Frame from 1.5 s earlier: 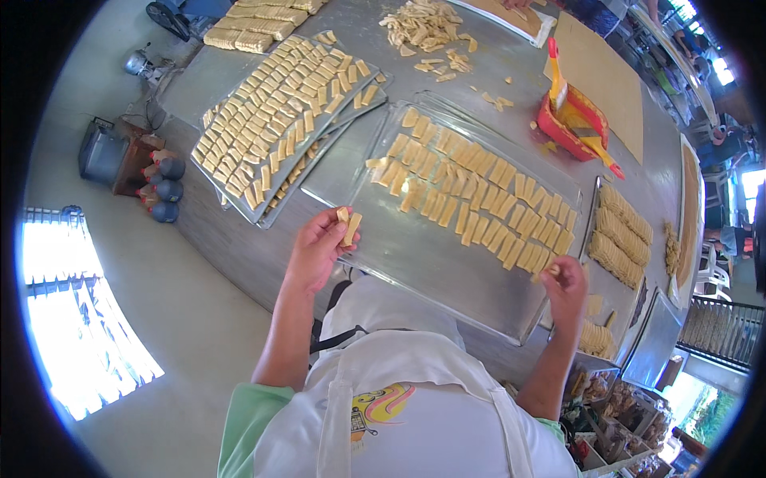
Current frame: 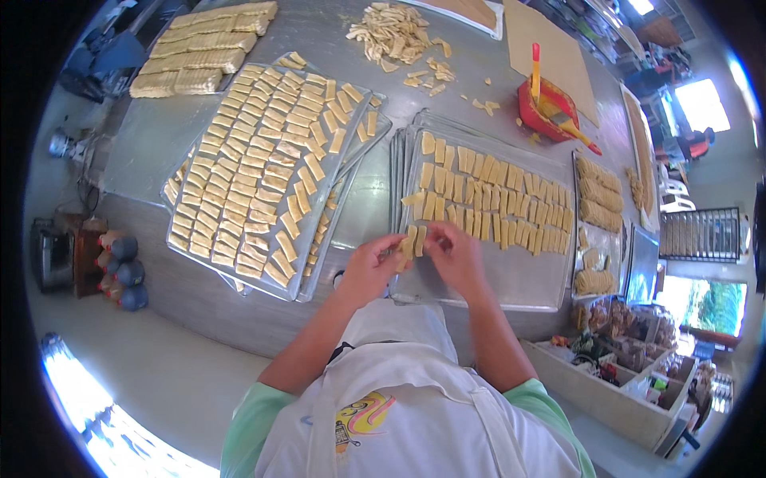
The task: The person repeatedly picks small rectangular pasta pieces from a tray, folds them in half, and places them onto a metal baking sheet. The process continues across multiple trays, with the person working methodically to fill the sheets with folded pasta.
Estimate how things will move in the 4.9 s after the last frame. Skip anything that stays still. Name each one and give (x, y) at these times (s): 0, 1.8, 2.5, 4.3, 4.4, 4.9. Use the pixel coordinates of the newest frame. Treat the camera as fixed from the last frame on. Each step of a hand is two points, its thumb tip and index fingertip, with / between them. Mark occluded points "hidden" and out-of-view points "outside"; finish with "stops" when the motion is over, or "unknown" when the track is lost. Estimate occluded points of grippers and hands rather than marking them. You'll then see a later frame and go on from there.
left hand: (404, 259)/(406, 246) (127, 340)/(123, 327) (88, 336)/(91, 332) (238, 356)/(270, 354) (261, 347)/(296, 324) (363, 293)/(380, 276)
right hand: (428, 244)/(431, 228) (163, 216)/(154, 207) (71, 281)/(70, 285) (237, 380)/(252, 378) (261, 389)/(276, 384) (407, 379)/(422, 366)

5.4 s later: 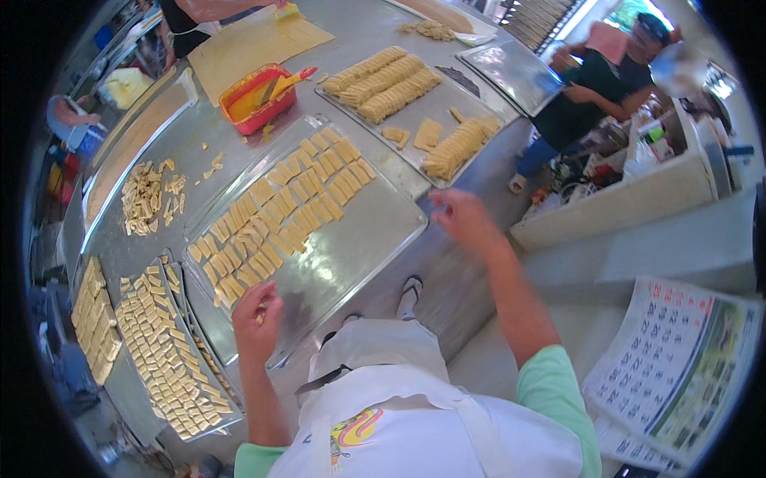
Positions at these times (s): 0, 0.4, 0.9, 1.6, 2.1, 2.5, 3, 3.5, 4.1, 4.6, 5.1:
small stack of pasta strips: (427, 134) (420, 143) (414, 122) (268, 286) (239, 319) (220, 336) (266, 318) (259, 319) (265, 309) (263, 313) (258, 300)
left hand: (276, 304)/(271, 285) (320, 322)/(306, 311) (361, 302)/(345, 290) (281, 286)/(278, 280) (254, 315)/(249, 308) (238, 324)/(234, 320) (277, 316)/(280, 307) (270, 314)/(271, 305) (276, 311)/(275, 301) (274, 313)/(277, 306) (270, 300)/(272, 295)
right hand: (436, 215)/(433, 195) (422, 139)/(421, 121) (409, 128)/(405, 120) (285, 274)/(270, 262) (265, 309)/(261, 301) (281, 300)/(275, 289) (287, 295)/(279, 281) (290, 314)/(280, 303) (295, 284)/(290, 269) (313, 266)/(309, 252) (326, 285)/(320, 276)

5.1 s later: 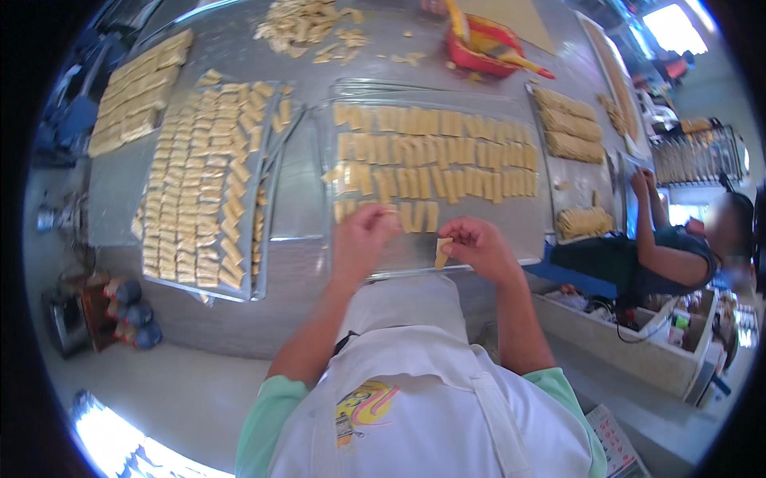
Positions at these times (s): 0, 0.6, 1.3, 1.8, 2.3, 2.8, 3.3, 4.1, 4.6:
small stack of pasta strips: (389, 213) (435, 221) hidden hidden hidden hidden hidden hidden hidden
small stack of pasta strips: hidden hidden hidden (540, 100) (529, 96) (530, 97) (553, 118) (429, 235) (441, 233)
left hand: (390, 219)/(392, 215) (436, 235)/(432, 209) (340, 227)/(334, 207) (447, 232)/(449, 216) (445, 229)/(436, 222) (415, 251)/(403, 241) (419, 240)/(411, 224) (431, 236)/(425, 214) (445, 235)/(441, 217)
right hand: (446, 245)/(445, 233) (442, 235)/(443, 222) (516, 187)/(512, 176) (547, 106)/(535, 93) (539, 105)/(521, 92) (539, 104)/(525, 96) (554, 127)/(553, 110) (474, 254)/(480, 239) (467, 218)/(467, 204)

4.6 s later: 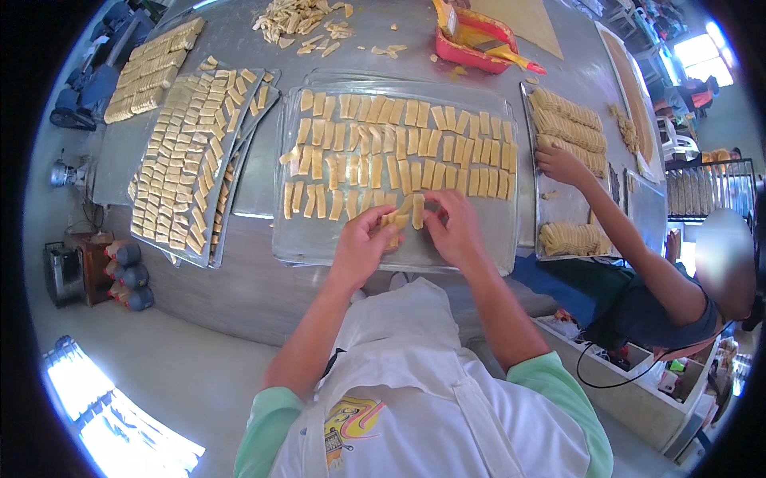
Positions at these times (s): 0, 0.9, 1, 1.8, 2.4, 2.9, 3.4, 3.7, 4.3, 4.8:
small stack of pasta strips: (393, 227) (432, 228) (426, 234) hidden hidden hidden hidden hidden hidden hidden
small stack of pasta strips: hidden hidden hidden (549, 120) (539, 122) (535, 120) (496, 156) (434, 232) (446, 227) (473, 218)
left hand: (394, 229)/(396, 211) (424, 228)/(425, 218) (424, 232)/(424, 220) (308, 223)/(310, 205) (317, 204)/(318, 187) (320, 209)/(318, 189) (379, 230)/(382, 194) (428, 232)/(437, 218) (432, 231)/(435, 222) (460, 234)/(452, 223)
right hand: (424, 216)/(426, 200) (439, 221)/(441, 206) (443, 216)/(445, 201) (492, 195)/(496, 181) (543, 130)/(527, 119) (538, 130)/(528, 123) (486, 171)/(493, 153) (447, 237)/(446, 213) (469, 204)/(467, 192) (479, 214)/(476, 197)

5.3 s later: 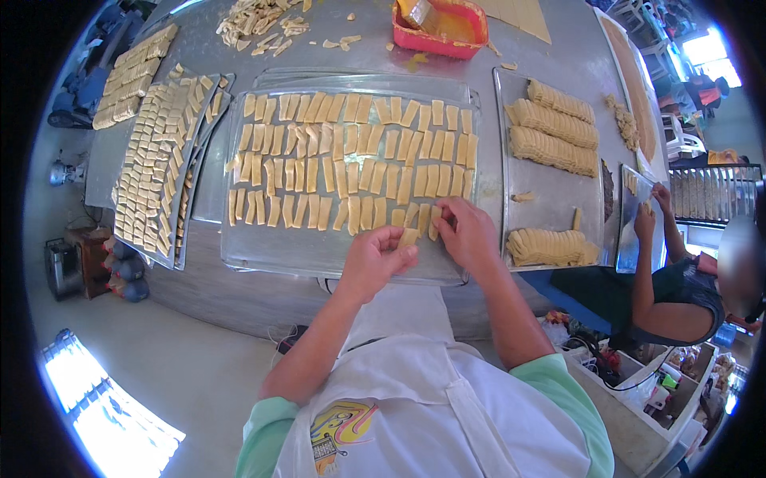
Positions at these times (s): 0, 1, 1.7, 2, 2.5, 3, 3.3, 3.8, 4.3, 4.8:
small stack of pasta strips: (407, 240) (452, 235) hidden hidden hidden hidden hidden hidden hidden hidden
small stack of pasta strips: hidden hidden (512, 114) (512, 114) (515, 111) (477, 91) (276, 219) (218, 223) (222, 243) (247, 256)
left hand: (411, 249)/(410, 238) (444, 238)/(443, 217) (304, 266)/(303, 243) (282, 294)/(278, 271) (269, 302)/(263, 281) (267, 278)/(261, 254) (271, 230)/(280, 214) (218, 229)/(229, 216) (222, 245)/(235, 233) (248, 244)/(263, 243)
right hand: (439, 220)/(444, 205) (457, 229)/(460, 217) (526, 137)/(509, 118) (528, 118)/(511, 101) (525, 119)/(511, 106) (476, 106)/(474, 83) (287, 223)/(281, 204) (258, 250)/(261, 241) (267, 244)/(269, 233) (256, 264)/(255, 259)

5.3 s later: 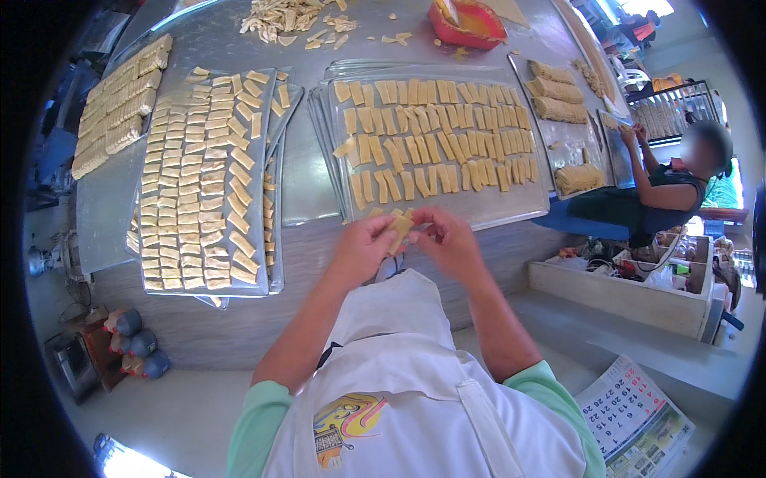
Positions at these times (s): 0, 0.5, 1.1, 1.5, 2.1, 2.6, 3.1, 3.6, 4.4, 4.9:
small stack of pasta strips: (399, 228) (424, 231) hidden hidden hidden hidden hidden hidden hidden hidden
small stack of pasta strips: hidden hidden (536, 97) (527, 93) (544, 78) (447, 201) (397, 226) (424, 228) (455, 215) (477, 214)
left hand: (395, 233)/(403, 225) (416, 240)/(423, 229) (346, 187)/(344, 172) (370, 177)/(363, 162) (386, 180)/(377, 162) (449, 208)/(447, 197) (401, 227)/(398, 213) (426, 225)/(426, 212) (456, 218)/(453, 206) (477, 221)/(476, 213)
right hand: (416, 233)/(418, 219) (429, 229)/(432, 214) (537, 110)/(531, 93) (538, 101)/(524, 86) (543, 89)/(539, 71) (458, 207)/(458, 190) (470, 219)/(474, 212) (469, 211)/(471, 201) (483, 207)/(485, 196) (492, 207)/(493, 195)

